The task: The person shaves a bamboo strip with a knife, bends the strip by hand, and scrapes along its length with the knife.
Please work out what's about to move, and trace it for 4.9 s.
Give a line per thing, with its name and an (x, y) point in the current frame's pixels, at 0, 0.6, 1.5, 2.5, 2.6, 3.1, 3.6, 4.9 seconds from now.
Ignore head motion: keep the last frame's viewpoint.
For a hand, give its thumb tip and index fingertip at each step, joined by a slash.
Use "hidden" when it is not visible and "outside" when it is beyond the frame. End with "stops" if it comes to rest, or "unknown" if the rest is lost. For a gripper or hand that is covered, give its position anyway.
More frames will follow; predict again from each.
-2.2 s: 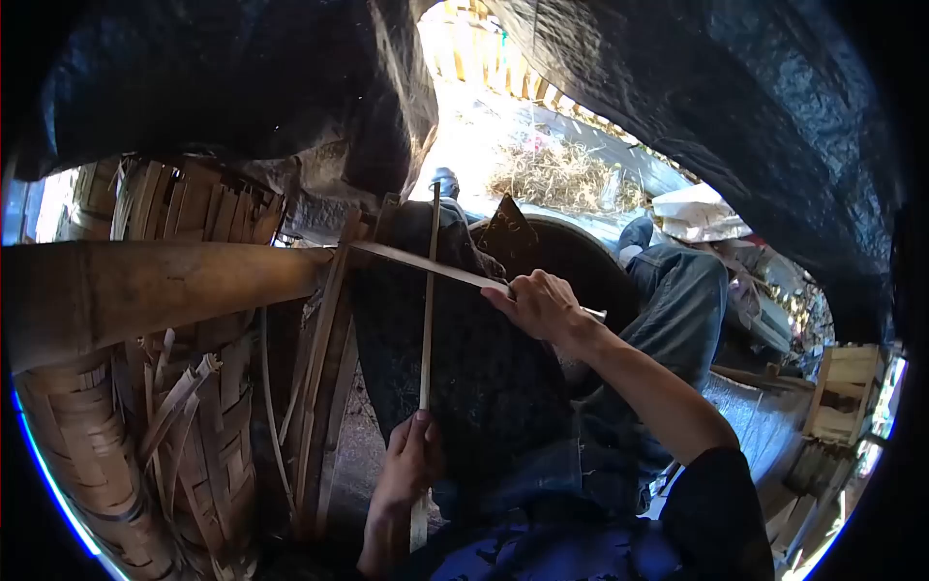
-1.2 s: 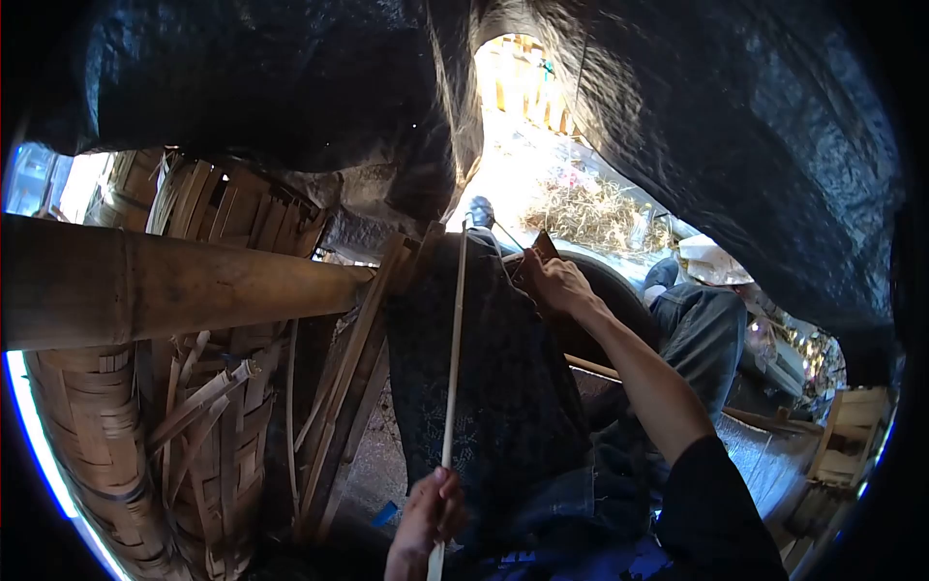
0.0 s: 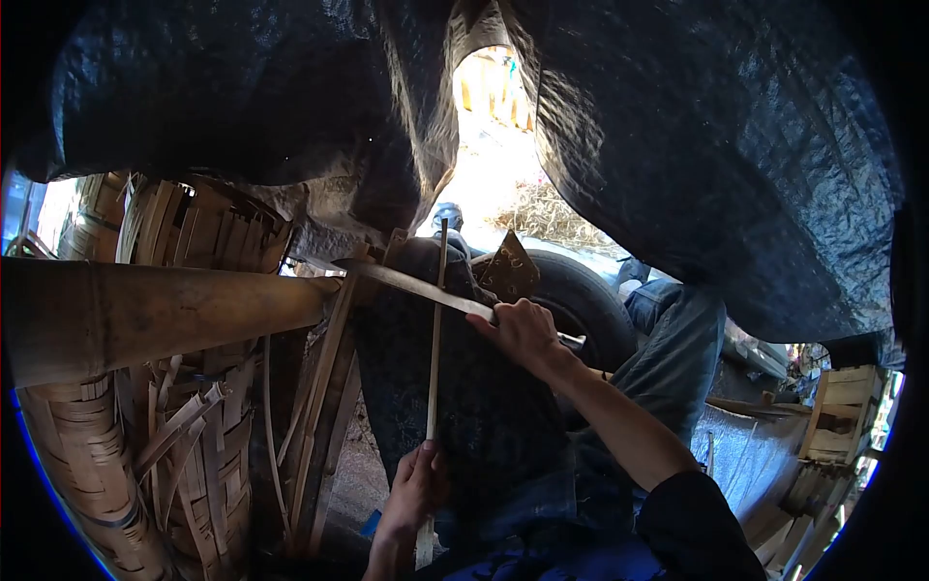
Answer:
thin bamboo strip: (433, 392) (438, 396) (449, 370) (448, 398) (446, 400) (450, 401) (446, 410) (403, 420)
long-bladed knife: (457, 302) (465, 296) (476, 340) (458, 332) (457, 334) (470, 333) (465, 322) (522, 253)
left hand: (425, 439)/(438, 468) (426, 435)/(430, 479) (439, 403)/(451, 441) (445, 429)/(450, 462) (445, 433)/(450, 466) (442, 428)/(450, 464) (441, 440)/(450, 475) (400, 469)/(412, 502)
right hand: (472, 321)/(509, 327) (498, 313)/(467, 293) (503, 355)/(535, 374) (473, 347)/(519, 357) (471, 351)/(518, 357) (480, 353)/(526, 365) (472, 337)/(499, 325) (519, 249)/(539, 304)

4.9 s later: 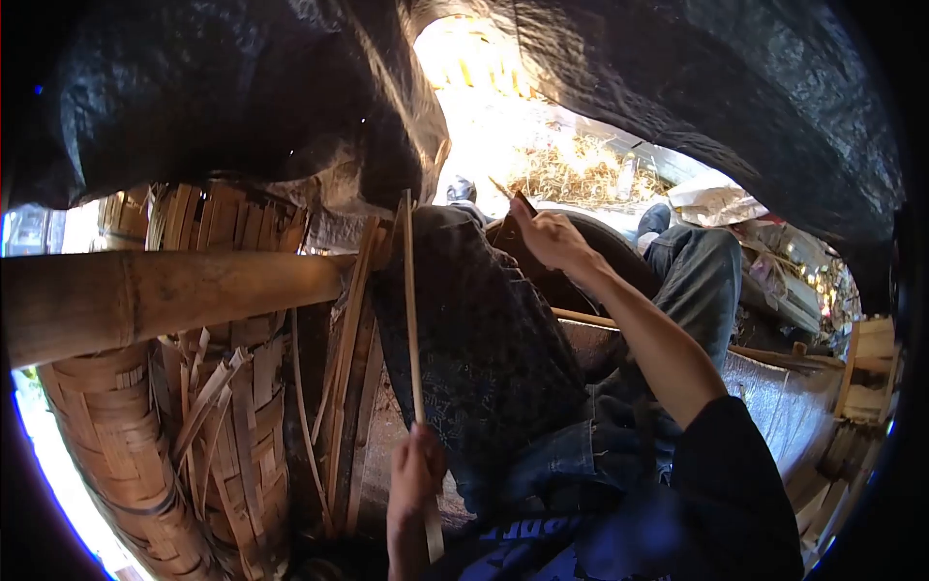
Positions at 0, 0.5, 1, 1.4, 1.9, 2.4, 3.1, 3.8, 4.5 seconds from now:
thin bamboo strip: (415, 375) (456, 338) (480, 353) (467, 365) (447, 331) (450, 356) (452, 347) (469, 343) (459, 352)
long-bladed knife: (520, 205) (505, 318) (527, 281) (498, 223) (489, 294) (490, 280) (510, 214) (499, 303) (476, 295)
left hand: (414, 423)/(427, 458) (461, 368)/(456, 389) (475, 392)/(472, 397) (465, 417)/(462, 437) (435, 349)/(443, 382) (442, 379)/(443, 407) (448, 370)/(461, 405) (472, 363)/(470, 386) (461, 377)/(462, 398)
right hand: (516, 201)/(543, 254) (522, 333)/(568, 345) (548, 303)/(541, 280) (519, 238)/(516, 228) (511, 316)/(529, 319) (503, 298)/(516, 289) (522, 229)/(555, 261) (507, 313)/(551, 327) (482, 306)/(526, 319)

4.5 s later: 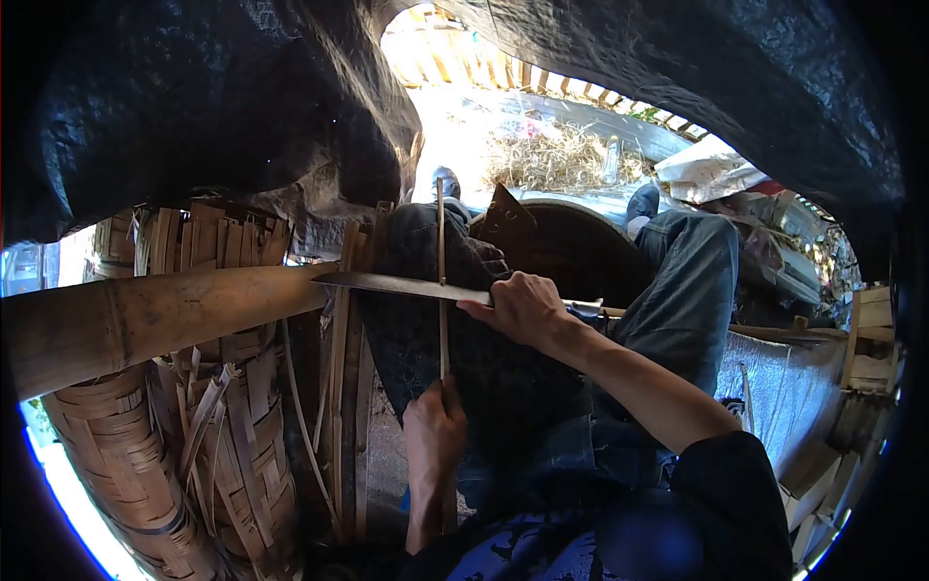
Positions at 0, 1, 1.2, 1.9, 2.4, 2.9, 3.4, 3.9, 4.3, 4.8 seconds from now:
thin bamboo strip: (444, 353) (445, 350) (440, 350) (432, 363) (436, 386) (438, 330) (467, 348) (431, 347) (428, 342) (446, 339)
long-bladed knife: (459, 293) (483, 298) (473, 324) (469, 294) (460, 222) (491, 294) (518, 270) (491, 196) (475, 311) (480, 292)
left hand: (447, 378)/(451, 399) (440, 374)/(455, 406) (441, 376)/(455, 400) (425, 388)/(429, 419) (428, 430)/(431, 461) (444, 363)/(445, 387) (464, 395)/(462, 400) (434, 385)/(444, 411) (428, 394)/(433, 397) (438, 339)/(456, 366)
right hand: (465, 304)/(512, 315) (499, 315)/(536, 323) (499, 339)/(540, 338) (485, 309)/(531, 319) (479, 242)/(487, 229) (507, 313)/(549, 321) (519, 280)/(552, 291) (512, 220)/(526, 227) (491, 321)/(530, 327) (502, 300)/(536, 324)

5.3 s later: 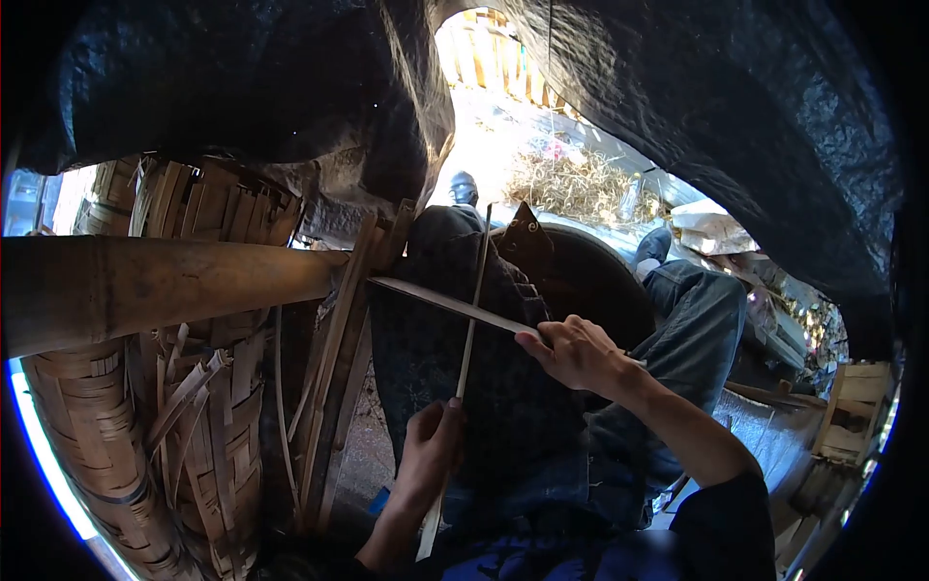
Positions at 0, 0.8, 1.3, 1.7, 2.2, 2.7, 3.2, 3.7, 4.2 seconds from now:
thin bamboo strip: (463, 378) (448, 398) (444, 380) (459, 348) (462, 369) (447, 365) (448, 374) stops
long-bladed knife: (501, 322) (491, 293) (510, 232) (508, 325) (506, 306) (523, 224) (494, 321) stops
left hand: (456, 399)/(464, 425) (434, 431)/(444, 453) (442, 411)/(440, 428) (458, 376)/(448, 385) (461, 399)/(452, 406) (447, 400)/(443, 417) (436, 398)/(451, 415) (437, 396)/(461, 422) (440, 413)/(453, 438)
right hand: (522, 349)/(552, 351) (493, 317)/(528, 321) (522, 261)/(537, 270) (520, 335)/(558, 352) (517, 318)/(550, 335) (526, 263)/(554, 265) (510, 329)/(544, 350) (517, 329)/(555, 355) (508, 339)/(548, 352)

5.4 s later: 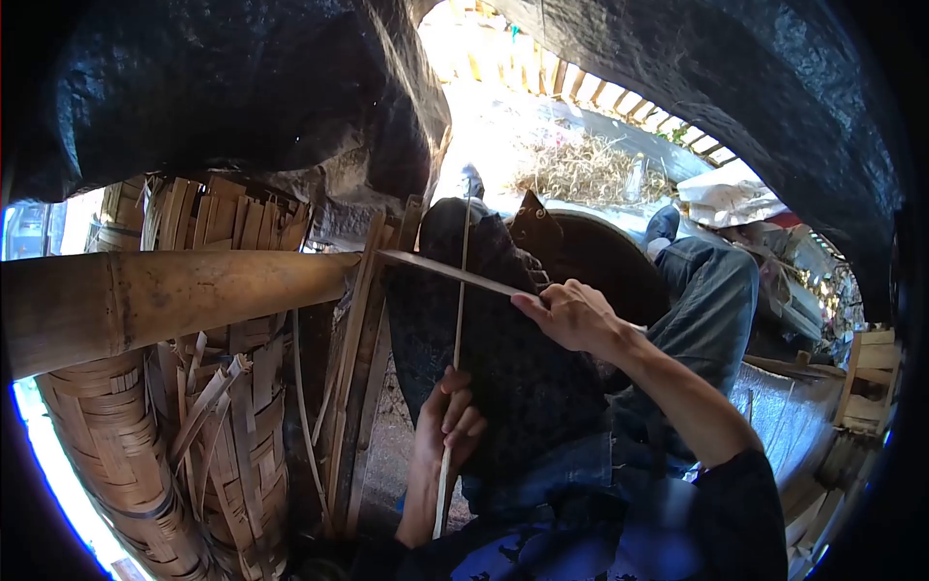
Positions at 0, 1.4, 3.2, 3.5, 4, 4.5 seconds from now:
thin bamboo strip: (457, 356) (485, 352) (544, 331) (664, 369) (692, 370) (689, 358)
left hand: (445, 372)/(445, 390) (465, 374)/(475, 397) (533, 341)/(541, 381) (639, 396)/(631, 417) (491, 470)/(482, 444) (475, 426)/(459, 398)
right hand: (521, 295)/(563, 321) (699, 428)/(695, 452) (724, 392)/(734, 375) (666, 340)/(638, 336) (698, 322)/(681, 348) (682, 319)/(658, 349)

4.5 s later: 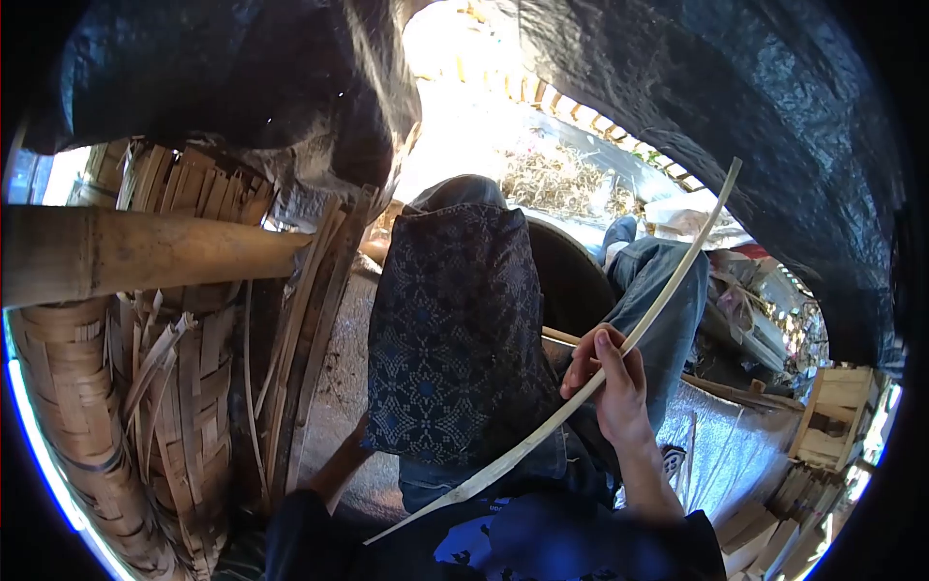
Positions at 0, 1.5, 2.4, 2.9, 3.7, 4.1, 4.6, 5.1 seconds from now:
thin bamboo strip: (610, 367) (375, 240) (328, 236) (361, 246) (423, 280) (385, 297) (379, 304) (386, 296)
long-bladed knife: hidden (662, 384) (664, 396) (643, 434) (658, 383) (461, 316) (427, 306) (411, 318)
left hand: (410, 416)/(396, 387) (400, 350)/(391, 358) (348, 336)/(340, 350) (375, 333)/(363, 349) (392, 320)/(405, 359) (365, 349)/(373, 378) (360, 344)/(363, 385) (372, 356)/(384, 393)
right hand: (605, 327)/(579, 354) (650, 398)/(662, 385) (629, 393)/(636, 374) (607, 485)/(628, 483) (636, 419)/(656, 395) (513, 366)/(527, 353) (467, 344)/(493, 342) (469, 364)/(470, 326)

